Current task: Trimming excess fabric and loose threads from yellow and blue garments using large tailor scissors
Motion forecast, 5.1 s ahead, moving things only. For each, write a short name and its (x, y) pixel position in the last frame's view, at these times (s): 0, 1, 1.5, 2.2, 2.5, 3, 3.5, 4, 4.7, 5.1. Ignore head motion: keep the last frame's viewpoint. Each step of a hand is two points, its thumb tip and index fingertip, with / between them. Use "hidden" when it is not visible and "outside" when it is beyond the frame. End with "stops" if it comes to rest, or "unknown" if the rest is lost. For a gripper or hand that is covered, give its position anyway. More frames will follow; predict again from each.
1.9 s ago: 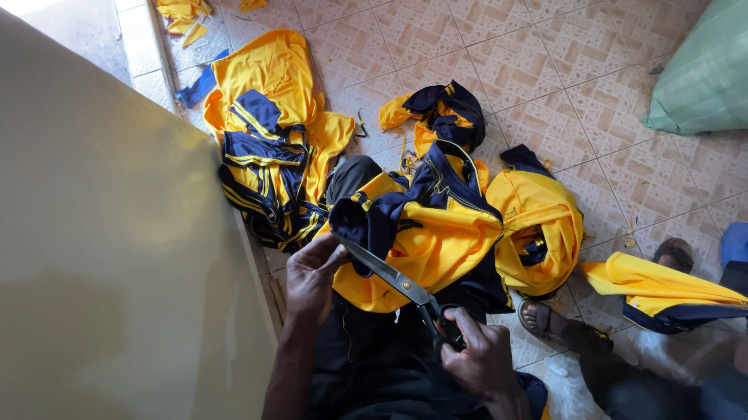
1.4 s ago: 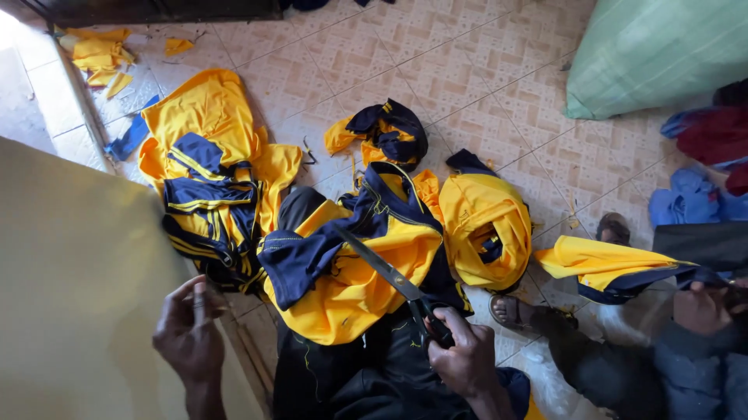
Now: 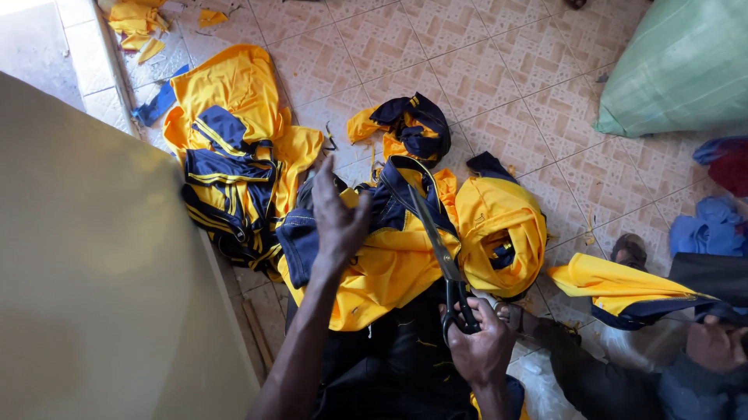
large tailor scissors: (446, 262) (442, 273) (438, 266) (456, 250) (479, 274) (494, 269) (465, 269) (472, 280) (425, 232) (524, 186)
yellow and navy jacket: (374, 254) (370, 257) (367, 256) (371, 256) (353, 250) (373, 249) (364, 253) (363, 242) (349, 244) (330, 224)
left hand: (362, 194)/(330, 157) (363, 214)/(357, 199) (383, 192)/(375, 196) (378, 223)/(377, 209) (460, 193)/(471, 186) (284, 246)/(282, 232) (287, 256)/(283, 248) (431, 225)/(417, 209) (342, 235)/(354, 236) (297, 309)/(301, 297)
right hand: (445, 315)/(460, 306) (447, 324)/(461, 318) (446, 323)/(463, 309) (447, 295)/(463, 297) (466, 298)/(471, 296) (479, 308)/(479, 310) (462, 319)/(461, 310) (457, 320)/(463, 322) (412, 292)/(417, 274) (467, 236)/(495, 241)

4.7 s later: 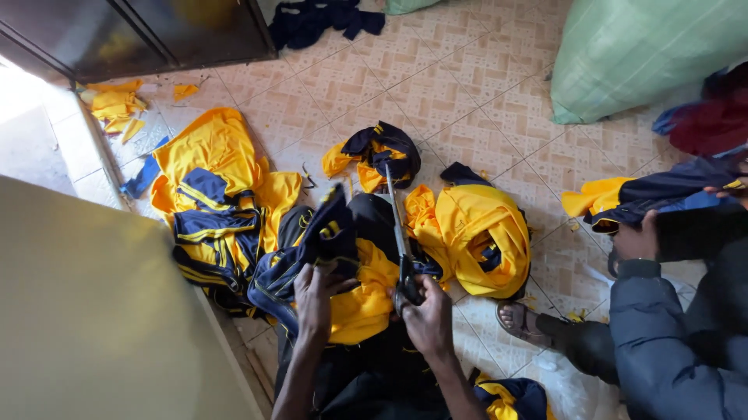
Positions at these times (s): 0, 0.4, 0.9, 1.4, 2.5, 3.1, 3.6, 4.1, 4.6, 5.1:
large tailor scissors: (401, 245) (470, 186) (417, 276) (388, 316) (411, 324) (403, 326) (412, 336) (415, 328) (418, 327) (421, 326)
yellow and navy jacket: (333, 268) (313, 252) (366, 253) (366, 255) (357, 252) (362, 248) (363, 252) stops
left hand: (325, 260)/(338, 260) (293, 338)/(295, 327) (322, 312)/(330, 309) (292, 282)/(294, 280) (333, 291)/(316, 265) (323, 291)/(324, 278) (316, 296)/(315, 280) (331, 303)/(318, 277) (318, 297)/(318, 289) (327, 302)/(323, 291)
right hand: (398, 303)/(400, 286) (430, 239)/(455, 240) (406, 320)/(419, 326) (383, 363)/(414, 364) (446, 366)/(448, 355) (439, 356)/(444, 349) (451, 379)/(451, 359) (449, 358)/(454, 356) (463, 359)/(460, 346) (469, 356)/(466, 343)

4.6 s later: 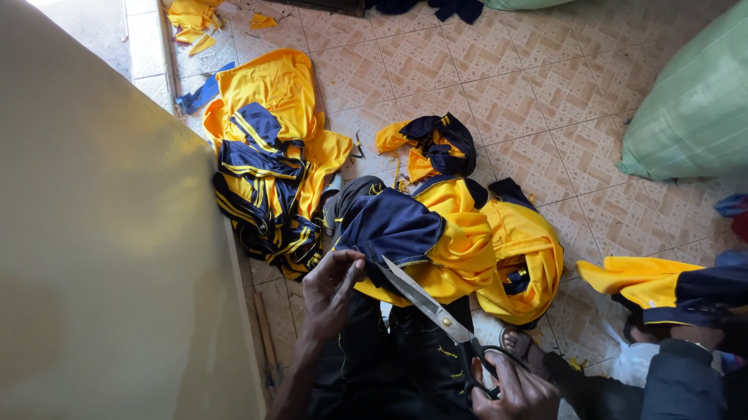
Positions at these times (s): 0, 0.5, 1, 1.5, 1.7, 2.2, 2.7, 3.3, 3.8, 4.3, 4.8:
large tailor scissors: (450, 324) (454, 324) (445, 321) (453, 313) (455, 309) (484, 295) (469, 246) (490, 315) (428, 326) (420, 332) (415, 330)
yellow and navy jacket: (418, 239) (416, 240) (417, 242) (418, 242) (418, 239) (414, 244) (408, 240) (419, 250) (419, 256) stops
left hand: (365, 268)/(365, 260) (371, 275)/(369, 263) (371, 276)/(372, 266) (365, 268)/(362, 240) (391, 290)/(379, 242) (371, 277)/(342, 222) (373, 261)/(347, 209) (363, 269)/(359, 232) (357, 264)/(356, 237) (364, 280)/(347, 223) (371, 286)/(348, 223)
right hand: (488, 368)/(491, 355) (496, 367)/(498, 354) (489, 364)/(488, 350) (483, 354)/(492, 353) (482, 356)/(490, 350) (467, 330)/(484, 340) (468, 297)/(484, 284) (464, 352)/(478, 349) (416, 382)/(450, 381) (414, 390)/(449, 382) (408, 386)/(441, 382)

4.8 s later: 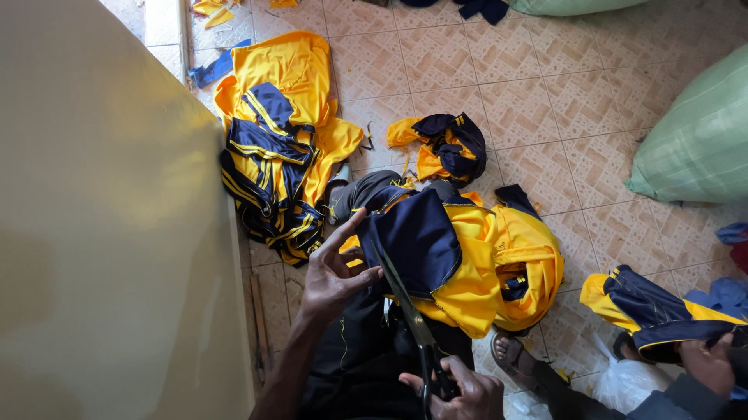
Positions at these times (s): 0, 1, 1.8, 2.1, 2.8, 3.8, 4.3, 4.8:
large tailor scissors: (418, 325) (420, 323) (428, 326) (429, 330) (435, 328) (432, 328) (433, 330) (435, 323)
left hand: (384, 278)/(365, 211) (394, 289)/(372, 216) (384, 268)/(375, 212) (402, 288)/(379, 210) (403, 298)/(393, 197) (392, 260)/(383, 217) (400, 271)/(386, 216) (408, 284)/(391, 220)
right hand: (407, 380)/(441, 379) (408, 372)/(442, 384) (409, 372)/(446, 381) (408, 382)/(449, 388) (411, 379)/(452, 395) (422, 372)/(453, 383) (424, 372)/(454, 389) (425, 361)/(455, 385)

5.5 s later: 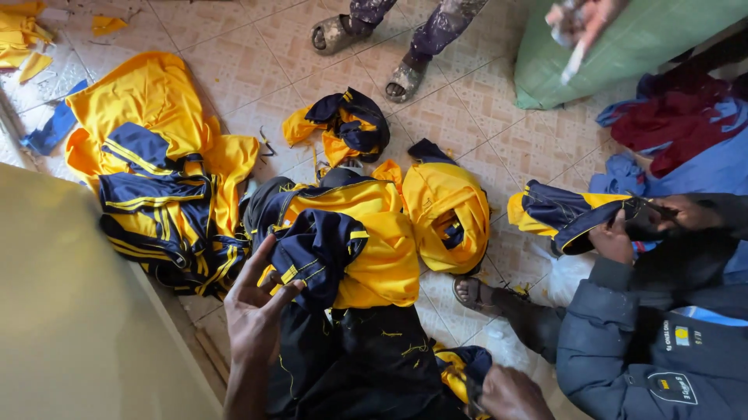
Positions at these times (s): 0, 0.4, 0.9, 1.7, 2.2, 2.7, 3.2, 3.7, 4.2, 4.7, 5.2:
large tailor scissors: (470, 397) (464, 391) (476, 321) (349, 262) (349, 234) (393, 291) (399, 322) (383, 319) (396, 306) (420, 283) (461, 282)
yellow and navy jacket: (341, 243) (348, 239) (341, 249) (315, 253) (316, 248) (326, 250) (324, 250) (322, 250) (322, 244) (329, 251) (343, 245)
left hand: (301, 290)/(275, 238) (307, 284)/(282, 234) (314, 292)/(288, 236) (299, 280)/(300, 265) (268, 271)/(291, 259) (275, 283)/(275, 277) (269, 280)/(276, 279) (279, 286)/(280, 286) (253, 290)/(256, 289) (360, 359)/(353, 339) (276, 251)/(254, 241)
right hand: (543, 351)/(563, 351) (483, 399)/(482, 398) (466, 350)/(477, 357) (336, 304)/(353, 298) (342, 282)/(368, 274) (421, 340)/(425, 323) (442, 356)/(444, 344) (426, 347)/(430, 356) (432, 343)/(436, 326) (410, 345)/(428, 322) unknown

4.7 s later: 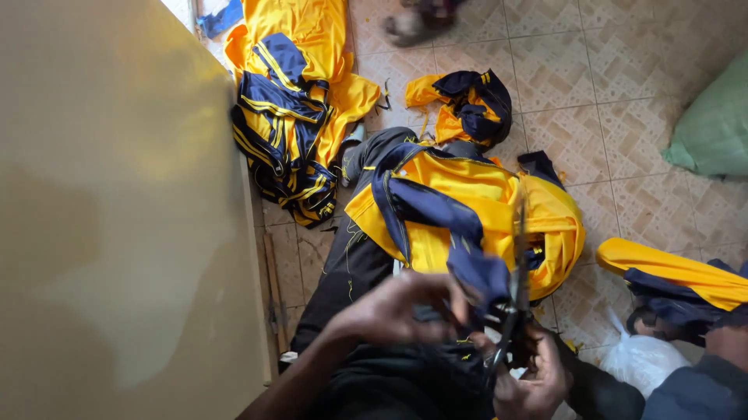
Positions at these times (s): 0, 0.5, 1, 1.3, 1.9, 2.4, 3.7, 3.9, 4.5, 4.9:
large tailor scissors: (517, 292) (556, 310) (590, 327) (612, 338) (590, 304) (533, 279) (566, 255) (503, 255) (536, 251) (495, 240)
yellow and navy jacket: (444, 222) (466, 221) (491, 221) (425, 246) (446, 240) (453, 241) (452, 220) (443, 216) (449, 239) (436, 237)
left hand: (445, 335)/(448, 313) (393, 201)/(374, 184) (302, 156)/(283, 141) (261, 220)/(237, 214) (399, 243)/(375, 188) (443, 317)/(445, 310) (322, 187)/(323, 187) (461, 275)/(468, 256) (420, 258)/(415, 258) (396, 228)/(387, 225)

